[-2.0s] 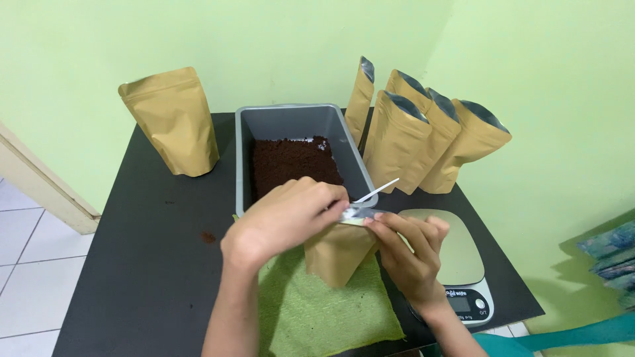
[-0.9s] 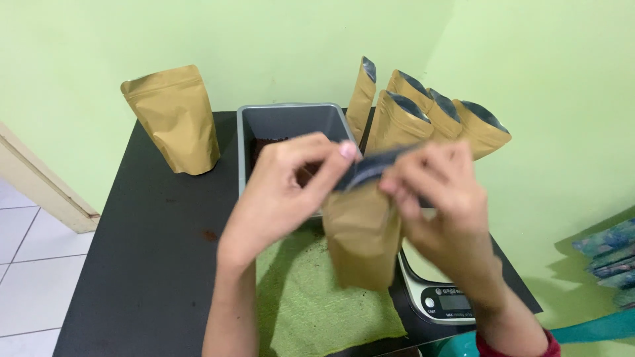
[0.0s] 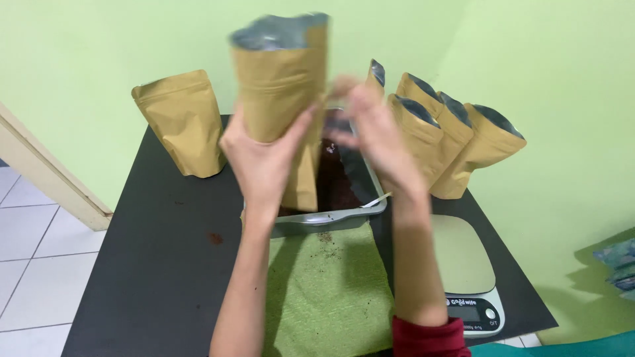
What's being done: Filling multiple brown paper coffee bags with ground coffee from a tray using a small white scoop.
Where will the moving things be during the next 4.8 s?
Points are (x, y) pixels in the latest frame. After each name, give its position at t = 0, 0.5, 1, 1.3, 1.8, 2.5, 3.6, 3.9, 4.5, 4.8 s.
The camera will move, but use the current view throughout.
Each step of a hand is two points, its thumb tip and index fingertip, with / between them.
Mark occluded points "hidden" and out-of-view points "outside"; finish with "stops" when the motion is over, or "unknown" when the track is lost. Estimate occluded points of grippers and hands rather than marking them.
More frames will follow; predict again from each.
brown paper coffee pouch: (285, 111) (308, 82) (352, 111) (360, 99) (345, 99) (365, 104) (354, 97) (359, 107) (361, 119) (360, 121)
left hand: (313, 109)/(273, 91) (343, 121)/(218, 62) (359, 161)/(316, 88) (359, 136)/(334, 86) (353, 132)/(313, 79) (334, 128)/(309, 79) (349, 154)/(335, 97) (351, 151)/(317, 84) (334, 134)/(319, 96) (335, 137)/(322, 100)
right hand: (353, 91)/(330, 86) (363, 97)/(354, 98) (363, 98)/(399, 63) (353, 98)/(394, 55) (339, 117)/(374, 64) (331, 103)/(401, 71) (319, 126)/(370, 77) (326, 111)/(399, 78) (346, 93)/(417, 79) (347, 89)/(416, 79)

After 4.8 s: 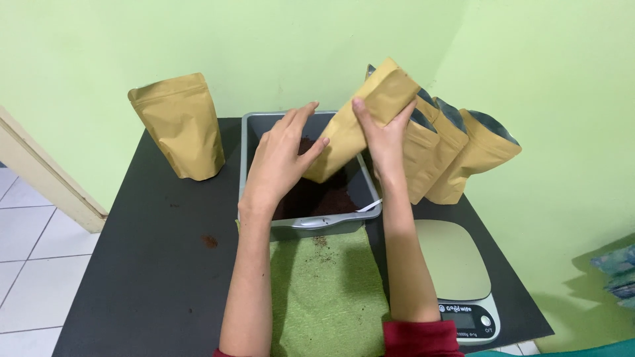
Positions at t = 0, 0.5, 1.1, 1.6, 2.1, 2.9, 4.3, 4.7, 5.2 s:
brown paper coffee pouch: (355, 125) (355, 130) (315, 115) (501, 105) (433, 162) (420, 175) stops
brown paper coffee pouch: (183, 127) (183, 127) (183, 127) (183, 127) (183, 127) (183, 127) (373, 273) stops
left hand: (329, 140)/(317, 104) (335, 155)/(323, 108) (292, 113)/(315, 79) (314, 103)/(260, 56) (226, 89)/(98, 46) unknown
right hand: (342, 93)/(411, 84) (340, 101)/(413, 81) (396, 101)/(370, 83) (521, 137)/(548, 135) (450, 181)/(455, 184) (233, 103)/(221, 76) (393, 231)/(381, 230) (390, 243)/(389, 217) (391, 239)/(390, 236)

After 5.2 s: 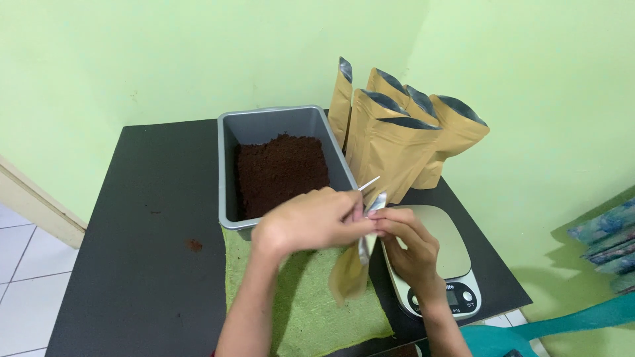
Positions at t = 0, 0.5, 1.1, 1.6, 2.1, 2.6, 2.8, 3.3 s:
brown paper coffee pouch: (355, 260) (360, 263) (359, 264) (365, 246) (318, 132) (291, 112) (294, 122) (295, 127)
left hand: (378, 225)/(353, 230) (363, 231)/(352, 243) (353, 229)/(344, 237) (341, 217)/(331, 227) (330, 223)/(318, 93) (303, 161)/(259, 87) (310, 166)/(280, 102) (316, 138)/(296, 114)
right hand: (370, 225)/(369, 222) (377, 218)/(376, 234) (377, 227)/(372, 233) (388, 225)/(391, 239) (378, 51)/(367, 77) (360, 67)/(346, 75) (337, 84)/(342, 99) (343, 67)/(347, 61)

